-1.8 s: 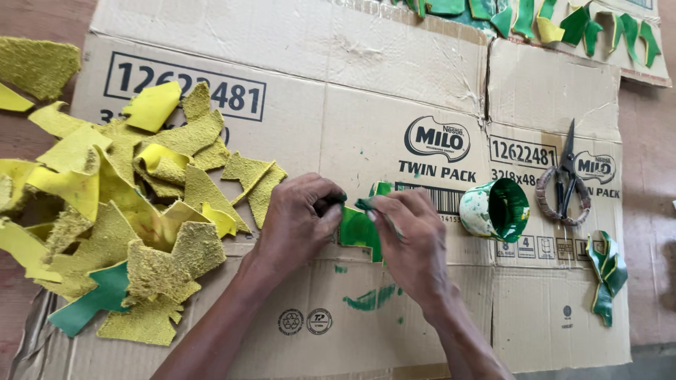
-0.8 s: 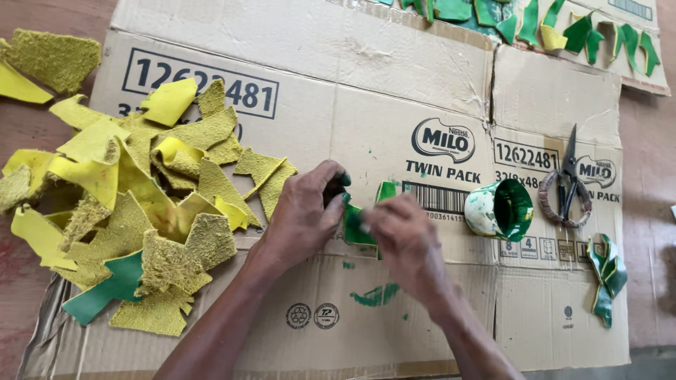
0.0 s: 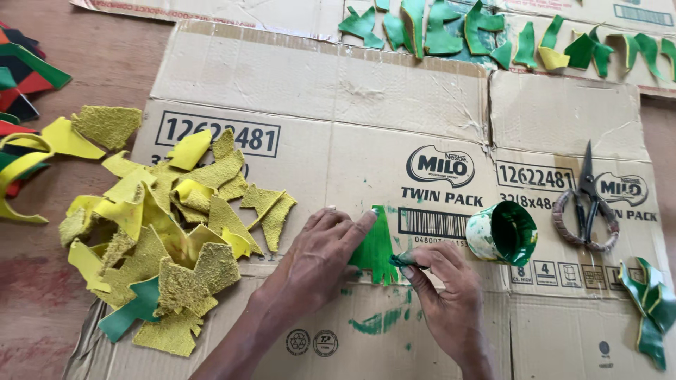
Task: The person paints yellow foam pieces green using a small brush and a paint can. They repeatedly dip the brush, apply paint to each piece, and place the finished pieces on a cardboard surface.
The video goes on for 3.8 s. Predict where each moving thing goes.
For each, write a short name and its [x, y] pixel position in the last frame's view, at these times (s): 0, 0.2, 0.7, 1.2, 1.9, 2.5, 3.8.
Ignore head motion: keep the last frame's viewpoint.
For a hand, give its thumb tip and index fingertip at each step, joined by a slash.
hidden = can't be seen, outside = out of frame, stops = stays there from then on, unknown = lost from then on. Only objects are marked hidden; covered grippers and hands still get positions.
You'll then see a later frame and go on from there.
small green paint dauber: [401, 261] [410, 247] [404, 221] [388, 212] [393, 231] [414, 276] [437, 294]
fringed green-painted foam piece: [375, 249] [380, 227] [391, 88] [364, 0] outside hidden hidden
triangular foam piece: [269, 211] [269, 211] [269, 211] [269, 211] hidden hidden [341, 243]
left hand: [356, 274]/[369, 206] [367, 252]/[376, 188] [368, 108]/[392, 45] [360, 23]/outside [356, 25]/[359, 10] [346, 159]/[334, 166] [394, 263]/[365, 206]
right hand: [404, 269]/[409, 258] [411, 257]/[416, 245] [406, 231]/[413, 217] [389, 217]/[395, 203] [393, 227]/[400, 213] [419, 279]/[419, 266] [439, 304]/[446, 286]

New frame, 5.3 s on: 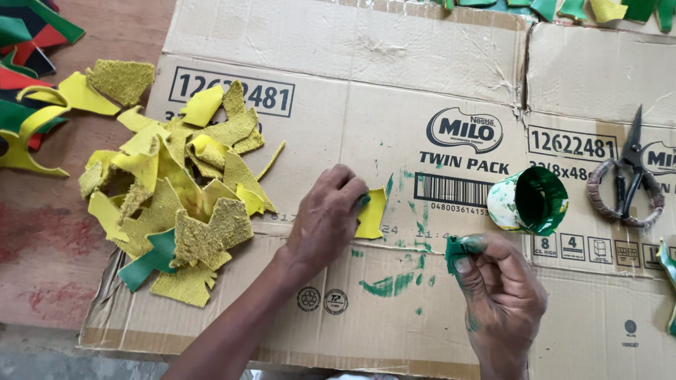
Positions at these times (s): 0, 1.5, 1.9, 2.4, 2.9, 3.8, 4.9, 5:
small green paint dauber: [456, 251] [460, 243] [458, 245] [455, 243] [469, 243] [465, 254] [433, 223] [451, 224]
triangular foam piece: [370, 214] [365, 209] [367, 203] [365, 207] [376, 214] [380, 193] [396, 229] [398, 225]
left hand: [363, 203]/[366, 195] [377, 269]/[375, 219] [383, 254]/[385, 208] [376, 264]/[378, 217] [383, 213]/[359, 172] [396, 194]/[362, 143] [384, 259]/[389, 177] [376, 257]/[365, 183]
right hand: [460, 262]/[469, 243] [462, 253]/[470, 237] [460, 255]/[469, 236] [456, 254]/[461, 238] [473, 251]/[480, 234] [468, 267]/[478, 246] [443, 229]/[443, 219] [460, 233]/[458, 219]

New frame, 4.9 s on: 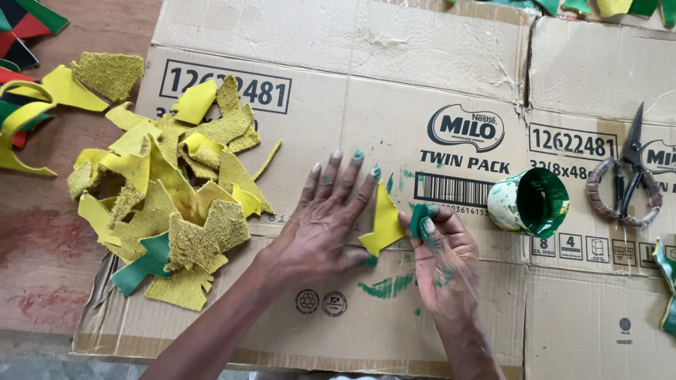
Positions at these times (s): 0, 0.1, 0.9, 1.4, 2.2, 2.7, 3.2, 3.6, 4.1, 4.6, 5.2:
small green paint dauber: [420, 218] [438, 220] [512, 268] [532, 195] [546, 189] [395, 221] [380, 178] [371, 215] [398, 225] [388, 218] [371, 213]
triangular foam piece: [383, 225] [385, 222] [381, 226] [381, 235] [391, 220] [385, 216] [373, 214] [372, 207] [379, 211] [380, 208] [375, 206]
left hand: [371, 256]/[376, 172] [363, 254]/[352, 179] [413, 145]/[415, 92] [395, 202]/[383, 195] [372, 258]/[376, 191] [358, 248]/[360, 214] [350, 242]/[349, 220] [351, 239]/[349, 223] [352, 241]/[352, 221] [354, 241]/[357, 217] [349, 242]/[344, 208]
right hand: [430, 225]/[430, 215] [447, 229]/[445, 214] [528, 283]/[527, 263] [544, 202]/[546, 187] [563, 192]/[561, 182] [402, 231]/[401, 217] [387, 186]/[387, 177] [385, 214]/[379, 204] [404, 231]/[405, 217] [392, 227]/[389, 215] [378, 217]/[375, 208]

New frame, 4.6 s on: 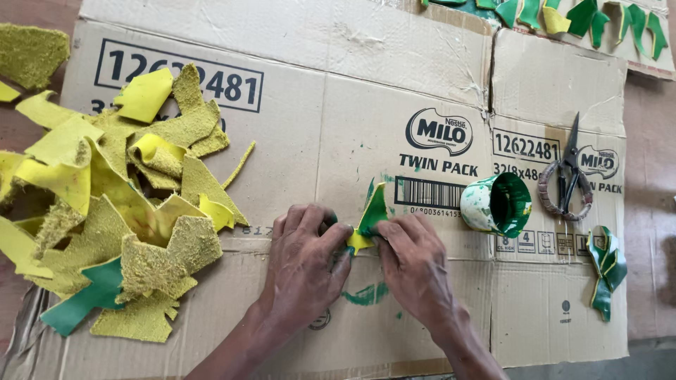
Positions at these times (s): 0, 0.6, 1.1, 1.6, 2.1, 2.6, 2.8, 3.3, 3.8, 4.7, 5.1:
small green paint dauber: [377, 230] [361, 225] [354, 241] [340, 227] [341, 237] [362, 223] [379, 206] [384, 199] [376, 218] [361, 257] [373, 301]
triangular foam piece: [370, 220] [365, 218] [365, 217] [354, 206] stops
left hand: [345, 257]/[349, 232] [340, 257]/[336, 222] [323, 242]/[327, 213] [322, 226]/[328, 215] [326, 233]/[329, 217] [330, 236]/[326, 224] [333, 239]/[329, 224] [333, 242]/[327, 224] [347, 246]/[338, 212] [338, 259]/[317, 188] [343, 245]/[327, 180]
right hand: [381, 239]/[379, 228] [367, 228]/[366, 221] [363, 244]/[355, 236] [349, 234]/[346, 222] [360, 240]/[344, 231] [364, 221]/[365, 212] [376, 216]/[380, 210] [383, 208]/[386, 198] [385, 225]/[381, 214] [381, 266]/[371, 253] [378, 314]/[380, 302]

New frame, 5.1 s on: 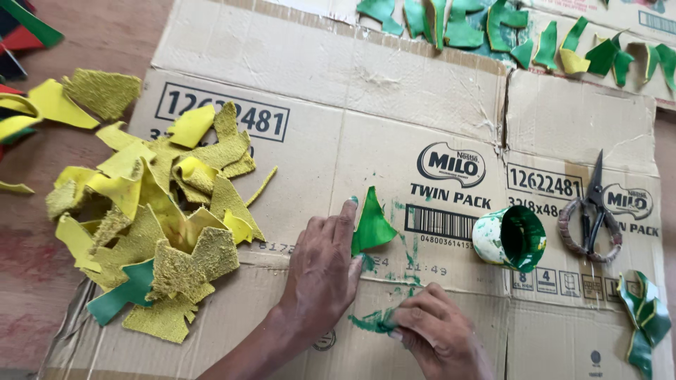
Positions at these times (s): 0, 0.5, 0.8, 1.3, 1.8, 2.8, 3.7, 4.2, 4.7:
small green paint dauber: [388, 320] [397, 245] [402, 199] [402, 85] [396, 94] [365, 250] [457, 278] [451, 281] [455, 292]
triangular foam piece: [372, 226] [377, 184] [379, 49] outside outside stops
long yellow foam piece: [222, 153] [222, 153] [222, 153] [222, 153] [222, 153] hidden [336, 210] [372, 223] [354, 249]
curled yellow foam scrap: [198, 174] [198, 174] [198, 174] [198, 174] [198, 174] hidden [263, 173] [274, 177] [274, 177]
left hand: [361, 263]/[348, 201] [360, 216]/[354, 159] [367, 89]/[357, 27] [338, 20]/outside [346, 20]/outside [241, 151]/[231, 129] [312, 223]/[333, 168] [367, 269]/[372, 219] [447, 161]/[442, 110]
right hand: [393, 334]/[394, 321] [400, 253]/[409, 242] [403, 209]/[413, 197] [400, 95]/[407, 83] [393, 103]/[399, 91] [369, 257]/[372, 244] [455, 286]/[464, 276] [450, 290]/[461, 279] [451, 303]/[464, 293]

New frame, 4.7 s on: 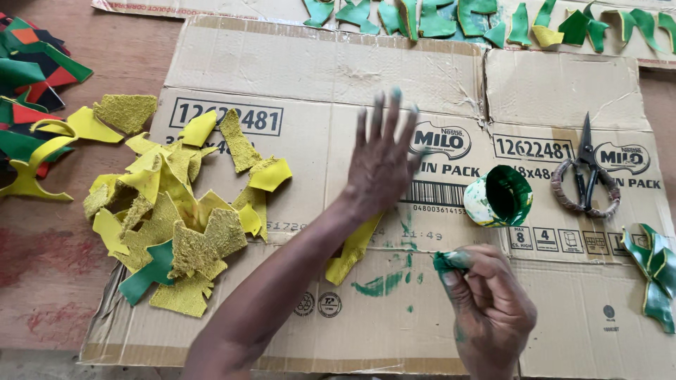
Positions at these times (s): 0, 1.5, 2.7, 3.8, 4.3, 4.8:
small green paint dauber: [446, 263] [411, 206] [527, 206] hidden [492, 215] [374, 212]
long yellow foam piece: [356, 243] [367, 240] [365, 234] [376, 235] [378, 237] [373, 235]
left hand: [429, 148]/[416, 103] [333, 327]/[345, 291] [349, 250]/[353, 229] [373, 306]/[386, 262] [366, 281]/[373, 253] [359, 299]/[365, 269]
right hand: [445, 275]/[454, 262] [417, 209]/[419, 201] [543, 220]/[547, 202] [508, 197]/[501, 192] [493, 222]/[496, 215] [377, 222]/[376, 213]

